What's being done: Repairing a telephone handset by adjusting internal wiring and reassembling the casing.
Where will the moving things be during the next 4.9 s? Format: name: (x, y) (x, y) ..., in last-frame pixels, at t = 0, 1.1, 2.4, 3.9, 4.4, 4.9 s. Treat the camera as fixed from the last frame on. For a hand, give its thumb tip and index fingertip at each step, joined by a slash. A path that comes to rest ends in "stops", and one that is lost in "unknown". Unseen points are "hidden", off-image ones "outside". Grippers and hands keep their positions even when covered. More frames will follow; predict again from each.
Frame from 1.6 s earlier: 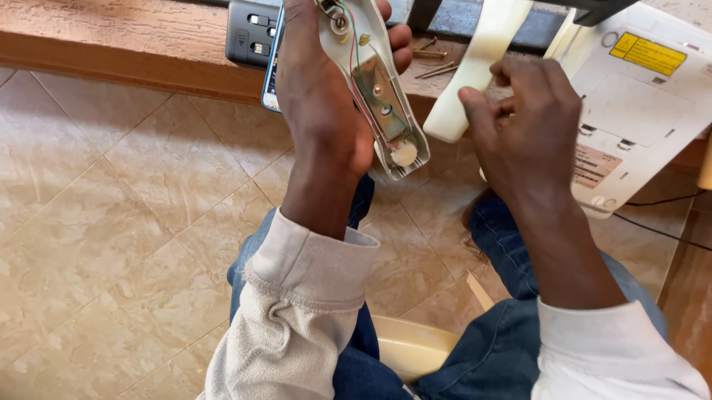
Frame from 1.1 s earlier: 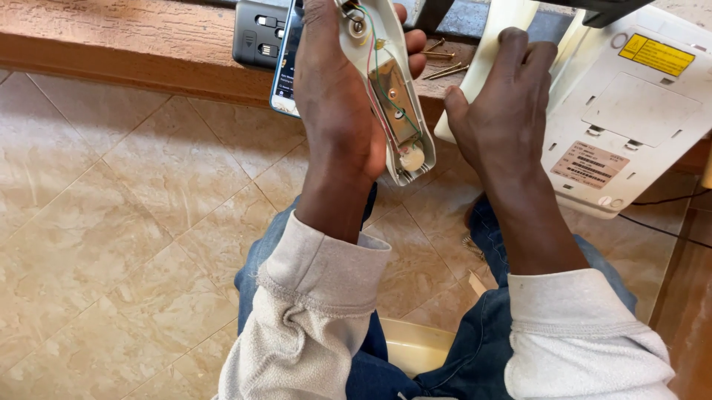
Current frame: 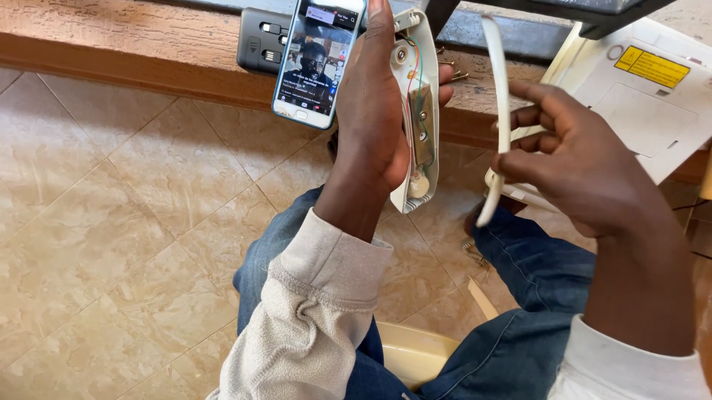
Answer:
open handset body with wiring: (419, 111) (443, 101) (456, 99) (475, 86) (456, 101) (448, 135)
cream handset cover: (503, 117) (518, 125) (485, 103) (630, 109) (648, 95) (608, 112)
left hand: (375, 9)/(415, 22) (418, 20)/(464, 9) (464, 38)/(454, 4) (456, 25)/(494, 1) (436, 24)/(471, 27) (406, 17)/(467, 37)
right hand: (497, 162)/(501, 85) (526, 192)/(505, 99) (474, 177)/(474, 85) (599, 150)/(631, 66) (625, 147)/(682, 64) (578, 248)/(614, 75)

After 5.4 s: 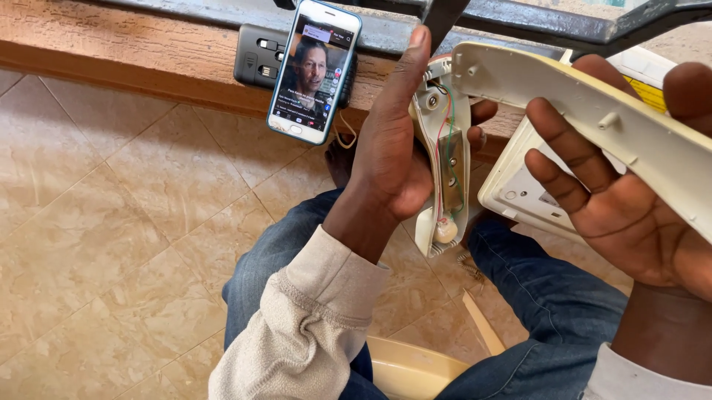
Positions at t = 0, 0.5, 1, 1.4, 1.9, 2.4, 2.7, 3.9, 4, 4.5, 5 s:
open handset body with wiring: (447, 153) (445, 161) (443, 145) (457, 149) (450, 142) (449, 141) (450, 140) (478, 132) (479, 129) (462, 130) (477, 128)
cream handset cover: (617, 122) (505, 161) (552, 134) (544, 128) (531, 133) (490, 127) (534, 131) (548, 146) (551, 146) (542, 148) (550, 143)
left hand: (417, 34)/(465, 52) (415, 35)/(449, 53) (406, 34)/(447, 51) (409, 27)/(474, 51) (395, 29)/(450, 58) (384, 34)/(441, 55) (373, 38)/(441, 53) (483, 110)/(448, 37) (497, 129)/(451, 39) (481, 104)/(451, 50) (504, 119)/(464, 37)
right hand: outside/(671, 82) (549, 232)/(539, 119) (555, 162)/(516, 100) (580, 118)/(500, 109) (561, 133)/(493, 129) (486, 158)/(496, 98) (481, 164)/(515, 98) (499, 149)/(509, 124) (501, 147)/(509, 123) (484, 159)/(501, 127) (497, 148)/(511, 125)

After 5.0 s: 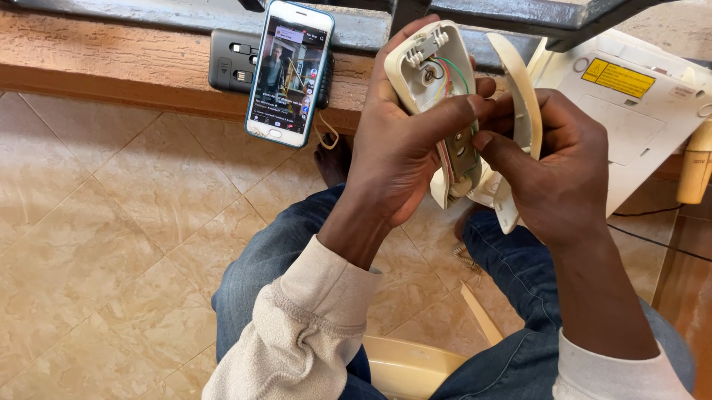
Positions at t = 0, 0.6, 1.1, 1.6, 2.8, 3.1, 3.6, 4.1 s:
open handset body with wiring: (452, 117) (432, 109) (429, 105) (438, 111) (430, 105) (432, 110) (426, 103) (302, 124)
cream handset cover: (527, 128) (535, 129) (537, 124) (543, 116) (538, 135) (539, 144) (538, 136) (535, 138)
left hand: (476, 106)/(433, 25) (444, 76)/(425, 27) (439, 71)/(421, 30) (449, 78)/(436, 33) (437, 71)/(434, 23) (444, 76)/(451, 41) (435, 68)/(439, 42) (308, 95)/(308, 60)
right hand: (475, 136)/(488, 112) (482, 154)/(496, 119) (474, 147)/(497, 110) (474, 137)/(506, 97) (483, 162)/(496, 120) (483, 167)/(486, 132) (475, 165)/(494, 131) (512, 170)/(511, 94)

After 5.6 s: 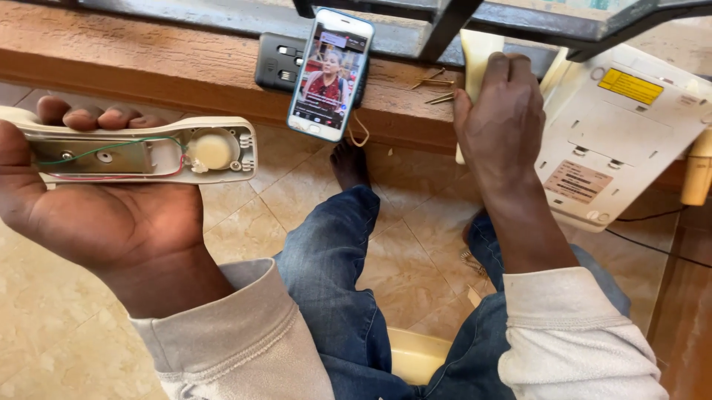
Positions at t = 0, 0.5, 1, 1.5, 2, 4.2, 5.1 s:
open handset body with wiring: (100, 153) (227, 109) (426, 107) (426, 105) (419, 97) (429, 96) (496, 134)
cream handset cover: (475, 83) (494, 94) (502, 89) stops
black-handled screwdriver: hidden outside outside outside outside (631, 323) (666, 162)
left hand: (9, 121)/(50, 115) (162, 65)/(210, 58) (404, 69)/(435, 66) (426, 103)/(440, 63) (422, 90)/(435, 52) (436, 91)/(451, 54) (558, 145)/(542, 123)
right hand: (457, 87)/(497, 57) (489, 99)/(503, 88) outside outside outside (597, 359)/(560, 368) (554, 150)/(564, 137)

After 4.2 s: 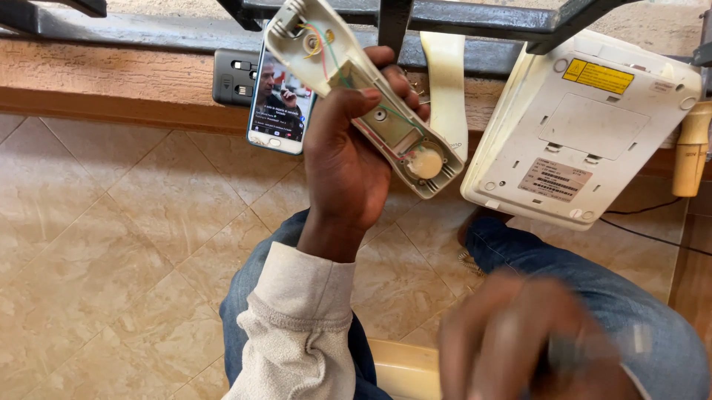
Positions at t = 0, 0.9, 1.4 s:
open handset body with wiring: (369, 102) (448, 137) (410, 124)
black-handled screwdriver: (562, 356) (596, 166) (514, 159)
left hand: (372, 97)/(390, 57) (507, 147)/(499, 121) (455, 110)/(446, 86)
right hand: outside (515, 150)/(524, 135) (495, 155)/(501, 132)

